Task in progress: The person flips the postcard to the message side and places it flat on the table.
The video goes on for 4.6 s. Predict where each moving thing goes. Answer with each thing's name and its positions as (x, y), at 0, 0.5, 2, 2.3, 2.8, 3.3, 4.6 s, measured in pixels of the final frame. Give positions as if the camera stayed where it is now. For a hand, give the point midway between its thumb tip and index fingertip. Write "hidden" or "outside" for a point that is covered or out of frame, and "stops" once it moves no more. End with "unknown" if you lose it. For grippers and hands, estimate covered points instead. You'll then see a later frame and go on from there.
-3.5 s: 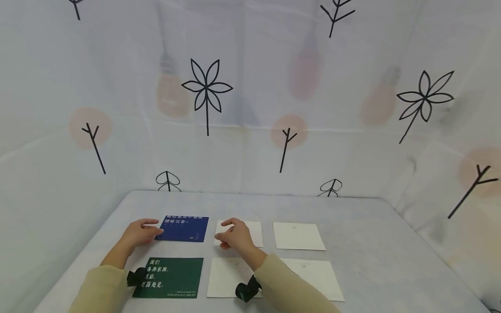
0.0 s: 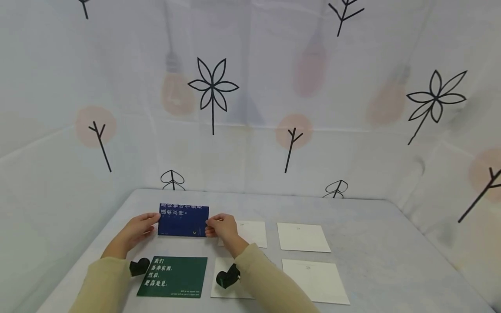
left hand: (165, 217) (163, 217) (166, 214) (167, 213) (167, 212) (168, 213) (164, 227)

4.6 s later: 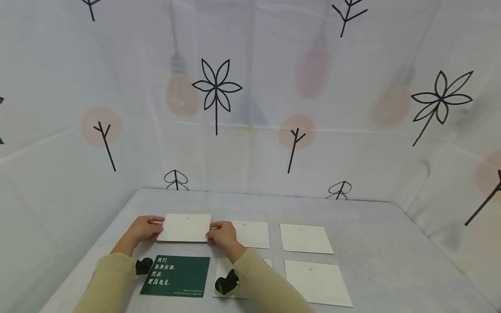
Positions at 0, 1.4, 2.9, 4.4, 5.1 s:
left hand: (168, 226) (164, 231) (166, 243) (160, 267) (159, 262)
right hand: (214, 231) (212, 233) (207, 249) (214, 268) (212, 264)

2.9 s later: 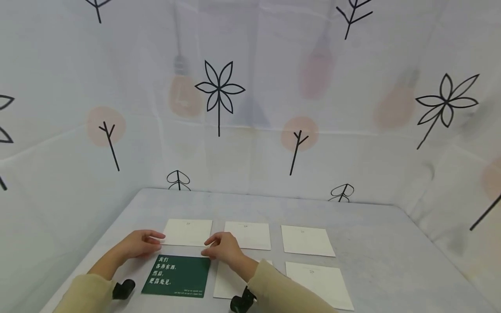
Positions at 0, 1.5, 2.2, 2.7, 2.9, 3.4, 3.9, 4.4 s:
green postcard with white back: (178, 276) (178, 276) (177, 273) (174, 264) (174, 258) (171, 253) (170, 251) (167, 253)
left hand: (168, 244) (162, 268) (161, 263) (155, 262) (154, 260) (149, 257) (148, 256) (148, 251)
right hand: (209, 251) (215, 269) (214, 266) (210, 262) (208, 259) (206, 255) stops

